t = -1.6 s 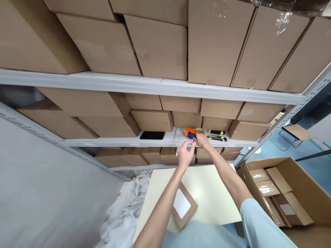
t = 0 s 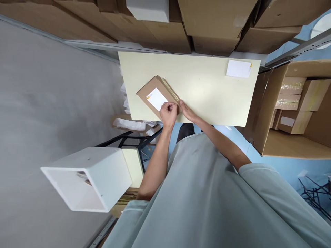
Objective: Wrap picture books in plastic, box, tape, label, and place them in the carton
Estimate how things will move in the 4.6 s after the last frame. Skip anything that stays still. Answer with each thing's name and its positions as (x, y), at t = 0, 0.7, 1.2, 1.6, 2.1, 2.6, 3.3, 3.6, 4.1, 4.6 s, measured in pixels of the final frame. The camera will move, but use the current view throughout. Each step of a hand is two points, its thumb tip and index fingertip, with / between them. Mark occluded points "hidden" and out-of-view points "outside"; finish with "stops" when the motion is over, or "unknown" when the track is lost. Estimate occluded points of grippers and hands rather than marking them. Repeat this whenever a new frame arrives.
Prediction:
small brown cardboard box: (157, 99) (164, 105) (162, 89) (171, 97) (175, 83) (177, 86) stops
white adhesive label: (239, 68) (239, 68) (239, 68) (239, 68) (239, 68) (239, 68) (239, 68) (240, 66) (250, 58) (264, 67)
left hand: (174, 105)/(176, 106) (155, 83)/(157, 84) (139, 80)/(144, 85) (161, 95)/(159, 95) (163, 100)/(159, 93) (182, 89)/(180, 88) (224, 75)/(225, 74) (227, 73)/(225, 74) (237, 77)/(239, 72) (239, 81)/(244, 68)
right hand: (179, 100)/(177, 100) (191, 104)/(186, 108) unknown

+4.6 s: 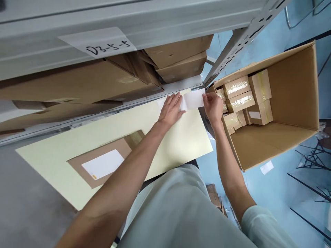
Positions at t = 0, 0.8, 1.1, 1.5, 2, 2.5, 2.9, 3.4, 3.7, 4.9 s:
white adhesive label: (194, 99) (204, 114) (109, 184) outside hidden hidden hidden hidden hidden hidden
left hand: (185, 111)/(184, 96) (189, 112)/(187, 102) (117, 191)/(145, 176) outside unknown
right hand: (203, 93)/(203, 98) (209, 116)/(206, 117) (135, 186)/(135, 178) outside unknown

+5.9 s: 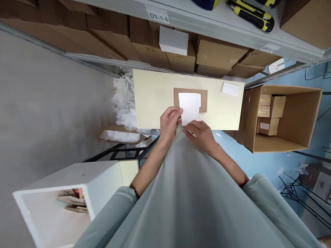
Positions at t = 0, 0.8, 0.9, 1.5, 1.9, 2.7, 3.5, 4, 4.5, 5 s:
white adhesive label: (190, 108) (191, 116) (190, 117) (191, 101) stops
left hand: (184, 109)/(179, 112) (181, 114)/(176, 109) (180, 113)/(177, 111) (179, 103)/(179, 104) (179, 101)/(180, 101) (182, 102)/(178, 102) (188, 103)/(184, 95) (187, 107)/(185, 97) (187, 121)/(188, 122) (190, 126)/(191, 127)
right hand: (186, 128)/(183, 129) (205, 119)/(204, 122) (204, 120)/(204, 124) (203, 99)/(203, 101) (201, 98)/(201, 100) (201, 99)/(201, 99) (197, 103)/(200, 94) (198, 105)/(200, 96) (190, 123)/(189, 118) (188, 134)/(185, 125)

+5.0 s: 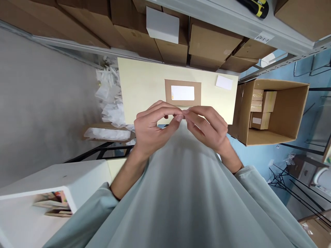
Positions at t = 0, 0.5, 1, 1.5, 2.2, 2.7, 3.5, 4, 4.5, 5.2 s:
left hand: (182, 115)/(184, 116) (184, 114)/(184, 115) (187, 112)/(186, 113) (192, 112)/(188, 114) (195, 113)/(193, 113) (200, 119)/(196, 118) (209, 118)/(201, 121) (207, 120)/(207, 121) (206, 119)/(204, 120) (212, 121)/(206, 121)
right hand: (181, 124)/(177, 114) (178, 125)/(177, 115) (181, 123)/(180, 114) (185, 119)/(184, 113) (183, 121)/(187, 112) (187, 120)/(190, 116) (202, 123)/(204, 121) (197, 127)/(197, 121) (197, 123)/(199, 117) (194, 124)/(197, 119)

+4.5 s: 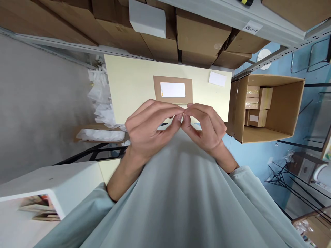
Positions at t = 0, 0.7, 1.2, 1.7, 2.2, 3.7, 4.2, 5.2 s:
left hand: (182, 112)/(181, 114) (187, 115)/(184, 115) (190, 108)/(188, 109) (188, 94)/(183, 102) (198, 99)/(195, 102) (135, 78)/(145, 88) (140, 87)/(146, 95) (156, 102)/(160, 104)
right hand: (178, 118)/(180, 111) (177, 120)/(178, 114) (180, 114)/(182, 109) (195, 104)/(195, 102) (198, 103)/(197, 101) (136, 86)/(147, 87) (147, 97)/(146, 91) (159, 105)/(159, 100)

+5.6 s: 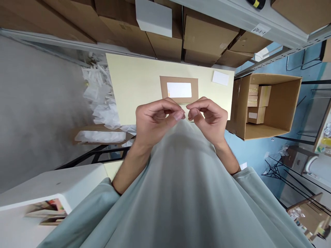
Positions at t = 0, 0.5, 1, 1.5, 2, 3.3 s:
left hand: (186, 113)/(182, 117) (184, 121)/(181, 121) (184, 121)/(185, 121) (190, 123)/(182, 123) (190, 115)/(192, 117) (166, 98)/(160, 95)
right hand: (185, 110)/(184, 109) (180, 124)/(179, 117) (185, 120)/(181, 120) (189, 123)/(191, 119) (189, 120)/(187, 113) (191, 99)/(197, 97)

